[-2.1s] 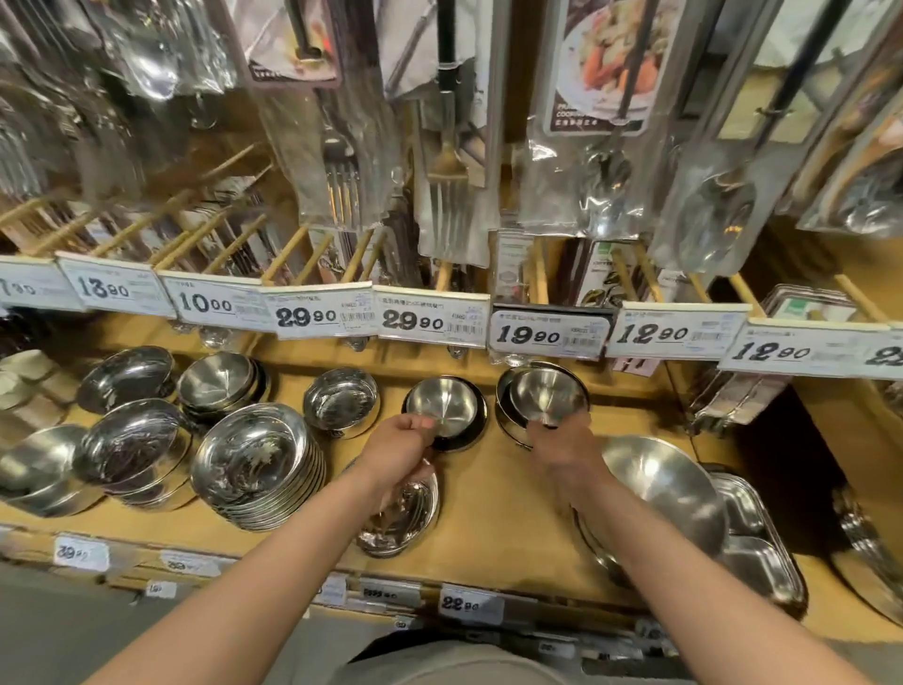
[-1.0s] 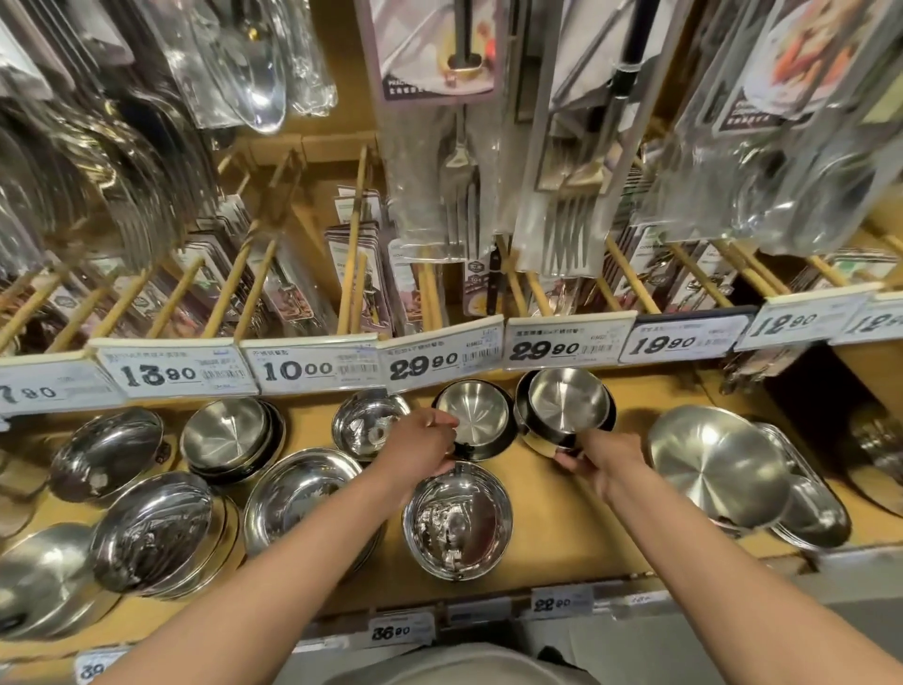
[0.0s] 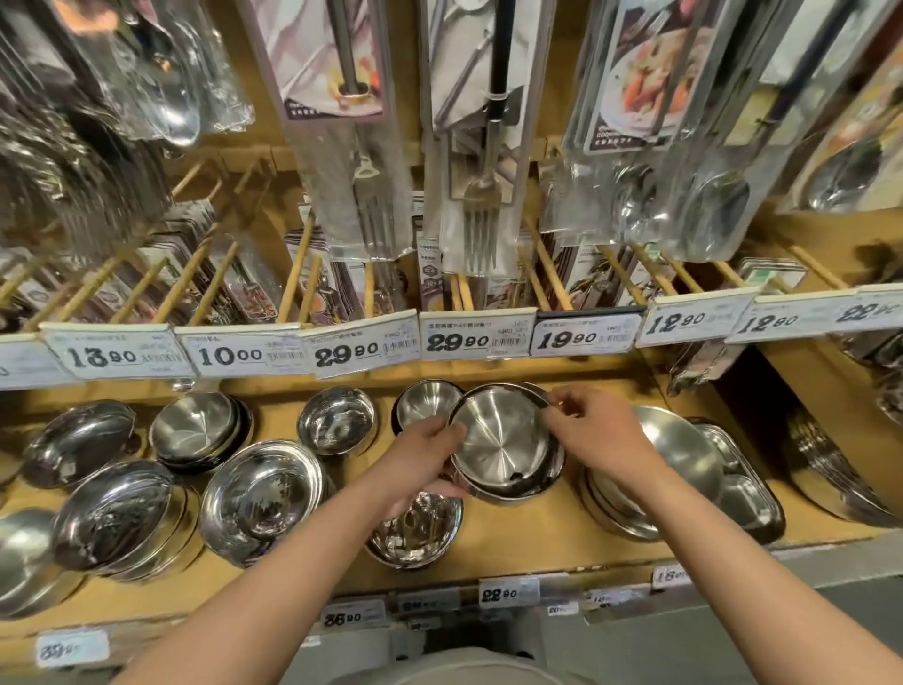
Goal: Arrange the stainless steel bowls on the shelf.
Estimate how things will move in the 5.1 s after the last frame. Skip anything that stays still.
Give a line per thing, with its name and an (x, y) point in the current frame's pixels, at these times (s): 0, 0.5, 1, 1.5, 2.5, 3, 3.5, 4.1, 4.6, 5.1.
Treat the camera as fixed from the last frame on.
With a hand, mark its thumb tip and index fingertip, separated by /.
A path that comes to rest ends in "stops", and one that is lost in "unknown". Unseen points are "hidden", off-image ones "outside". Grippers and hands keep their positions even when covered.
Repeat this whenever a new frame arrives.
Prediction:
brushed steel bowl: (499, 436) (474, 423) (423, 426) (256, 470) outside outside outside outside stops
polished straight-sided steel bowl: (506, 446) (447, 453) (244, 474) outside outside outside outside outside (204, 534) (438, 489)
left hand: (464, 422)/(458, 417) (404, 456)/(417, 456) (187, 509)/(216, 508) outside outside outside outside outside (155, 510)/(156, 523) (403, 515)/(390, 482)
right hand: (542, 406)/(543, 406) (505, 404)/(500, 397) (447, 444)/(455, 416) (281, 493)/(297, 469) (10, 540)/(63, 495) outside (3, 561)/(46, 531) outside (260, 532)/(251, 505) (457, 521)/(446, 530)

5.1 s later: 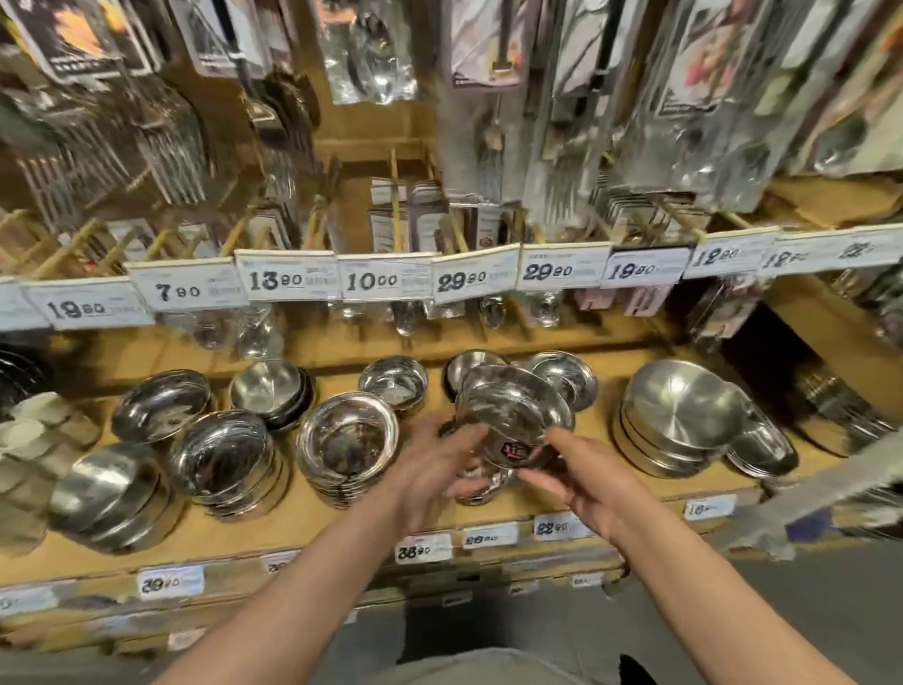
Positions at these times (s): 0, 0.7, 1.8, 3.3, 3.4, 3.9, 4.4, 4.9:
polished straight-sided steel bowl: (514, 414) (511, 414) (516, 434) (560, 430) stops
polished straight-sided steel bowl: (480, 482) (472, 460) (519, 468) (561, 465) stops
left hand: (491, 429)/(467, 414) (431, 469)/(438, 460) (486, 443)/(470, 438) (521, 439)/(517, 429) (523, 437)/(515, 428) (526, 437)/(511, 426) (420, 448)/(427, 440) (281, 471)/(295, 462)
right hand: (531, 440)/(520, 450) (530, 439)/(526, 446) (552, 434)/(553, 442) (596, 437)/(595, 447) (595, 435)/(595, 446) (594, 433)/(592, 442) (558, 412)/(559, 387) (424, 440)/(422, 424)

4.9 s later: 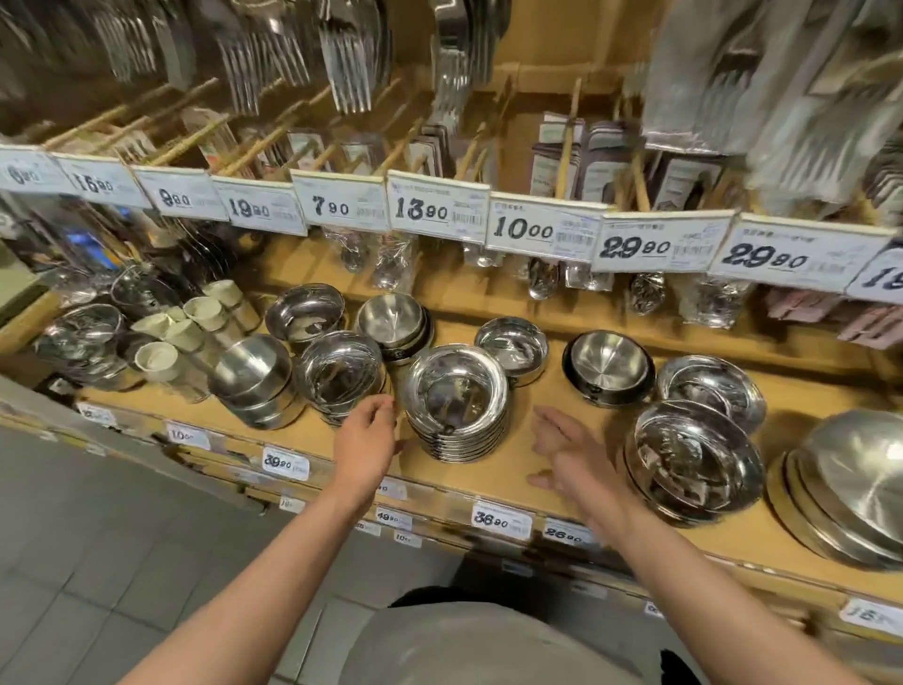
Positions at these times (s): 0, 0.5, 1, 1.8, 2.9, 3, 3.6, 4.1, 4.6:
brushed steel bowl: (250, 370) (250, 370) (250, 370) (250, 370) (250, 370) (250, 370) (250, 370) (271, 370) (276, 371)
tall stack of shallow steel bowls: (457, 401) (458, 397) (536, 425) stops
stack of polished steel bowls: (340, 376) (340, 376) (340, 376) (340, 376) (399, 389) (399, 388) (391, 381) stops
stack of brushed steel bowls: (264, 395) (264, 395) (264, 395) (264, 395) (264, 395) (264, 395) (264, 395) (280, 403) (281, 404)
left hand: (387, 402)/(400, 397) (415, 373)/(433, 387) (486, 393)/(502, 394) (359, 461)/(373, 459) (360, 391)/(369, 373) (358, 388)/(370, 371) (176, 361)/(186, 354) (238, 384)/(242, 384) (239, 366)/(250, 368)
right hand: (530, 416)/(532, 399) (501, 377)/(489, 374) (593, 412)/(577, 396) (550, 409)/(582, 378) (429, 400)/(429, 386) (427, 400)/(429, 389) (269, 374)/(273, 371) (292, 368)/(305, 357) (302, 381)/(303, 381)

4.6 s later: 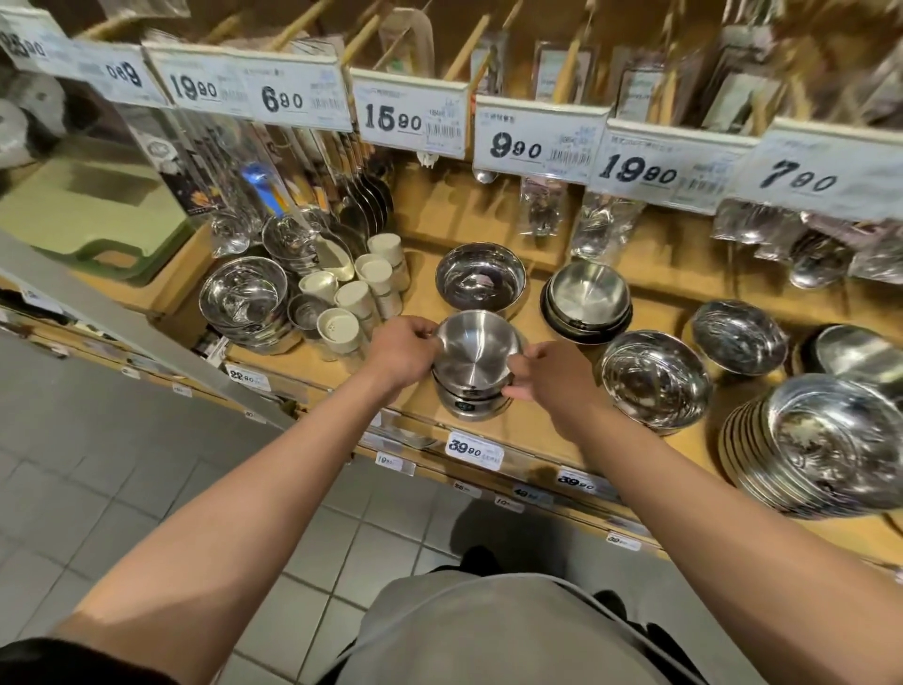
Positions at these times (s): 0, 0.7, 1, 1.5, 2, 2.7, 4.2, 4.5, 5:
left hand: (435, 344)/(445, 346) (436, 340)/(443, 347) (440, 345)/(445, 350) (448, 375)/(443, 370) (456, 349)/(456, 363) (452, 358)/(459, 375) (440, 347)/(449, 354) stops
right hand: (510, 366)/(510, 366) (509, 362)/(510, 370) (512, 354)/(507, 364) (506, 348)/(497, 342) (495, 386)/(515, 375) (525, 373)/(518, 376) (506, 362)/(523, 352) (505, 364)/(519, 351) (509, 364)/(511, 354)

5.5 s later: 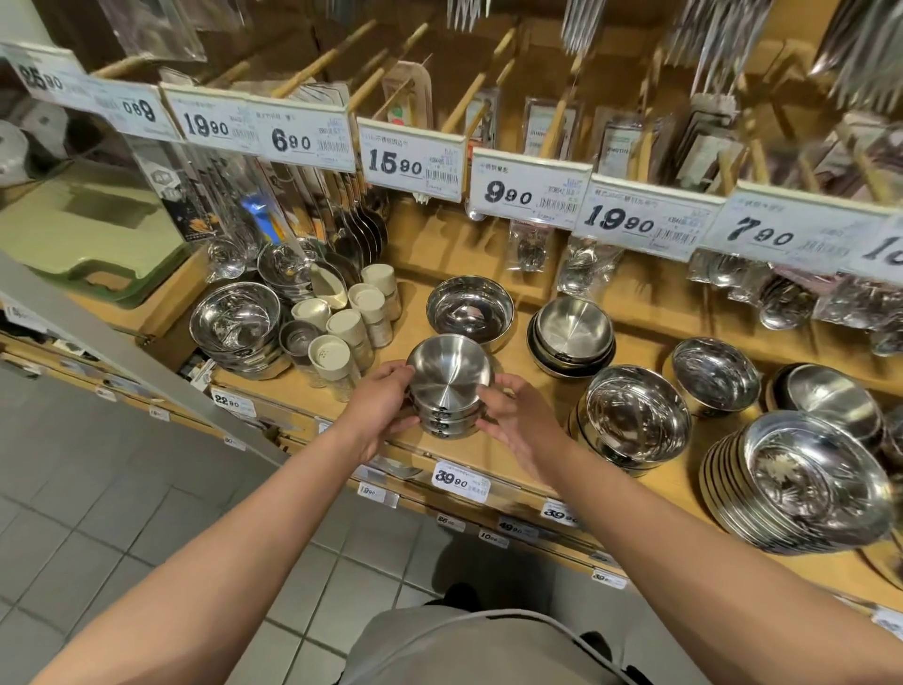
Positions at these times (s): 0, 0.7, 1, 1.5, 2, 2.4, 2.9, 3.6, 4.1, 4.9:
polished straight-sided steel bowl: (470, 311) (467, 305) (471, 293) (511, 288) (690, 327) (839, 415) outside outside outside outside
left hand: (410, 369)/(422, 372) (365, 363)/(376, 357) (360, 355)/(374, 348) (406, 313)/(420, 305) (602, 325)/(587, 330) (780, 405)/(747, 388) (840, 397)/(842, 394) outside outside outside
right hand: (474, 387)/(480, 381) (481, 332)/(481, 338) (491, 321)/(492, 324) (537, 305)/(536, 306) (716, 372)/(707, 371) (823, 463)/(804, 470) outside outside outside outside

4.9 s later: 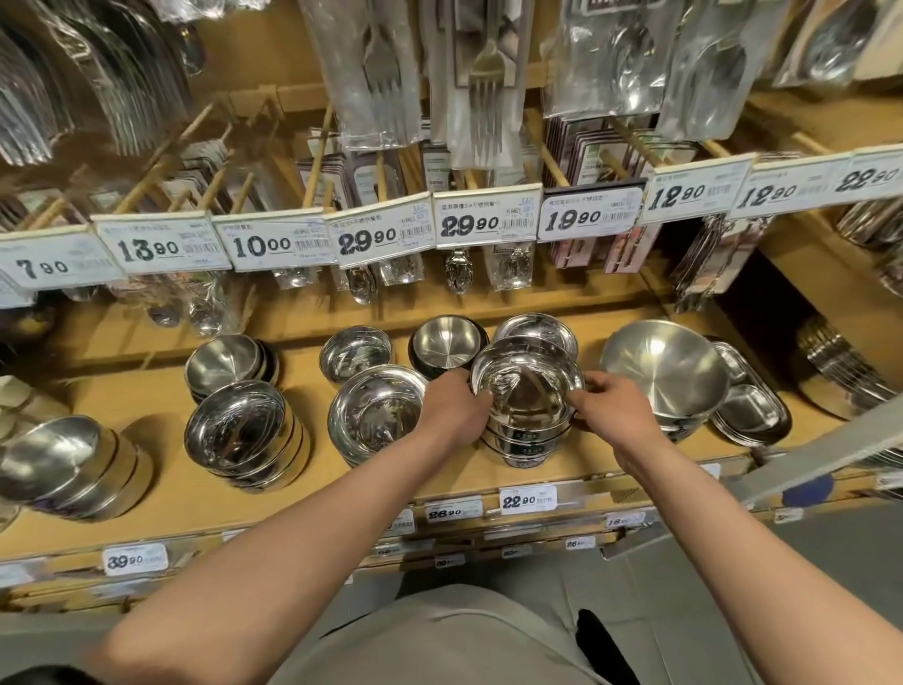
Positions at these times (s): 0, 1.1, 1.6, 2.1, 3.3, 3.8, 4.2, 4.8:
shallow wide-rimmed steel bowl: (535, 335) (535, 335) (535, 335) (536, 340) (618, 303) (566, 330) (553, 322) (495, 322)
small steel bowl nested in a dark bowl: (447, 345) (447, 345) (447, 345) (447, 345) (447, 345) (447, 345) (458, 343) (426, 332)
left hand: (485, 387)/(481, 384) (351, 331)/(363, 335) (432, 311)/(437, 312) (418, 323)/(417, 324) (433, 305)/(429, 309) (437, 320)/(431, 318) (431, 337)/(430, 337) (405, 309)/(392, 327)
right hand: (564, 393)/(565, 376) (537, 303)/(533, 305) (545, 306)/(549, 305) (554, 327)/(557, 333) (663, 312)/(659, 319) (605, 357)/(596, 358) (591, 353)/(575, 343) (534, 352)/(519, 346)

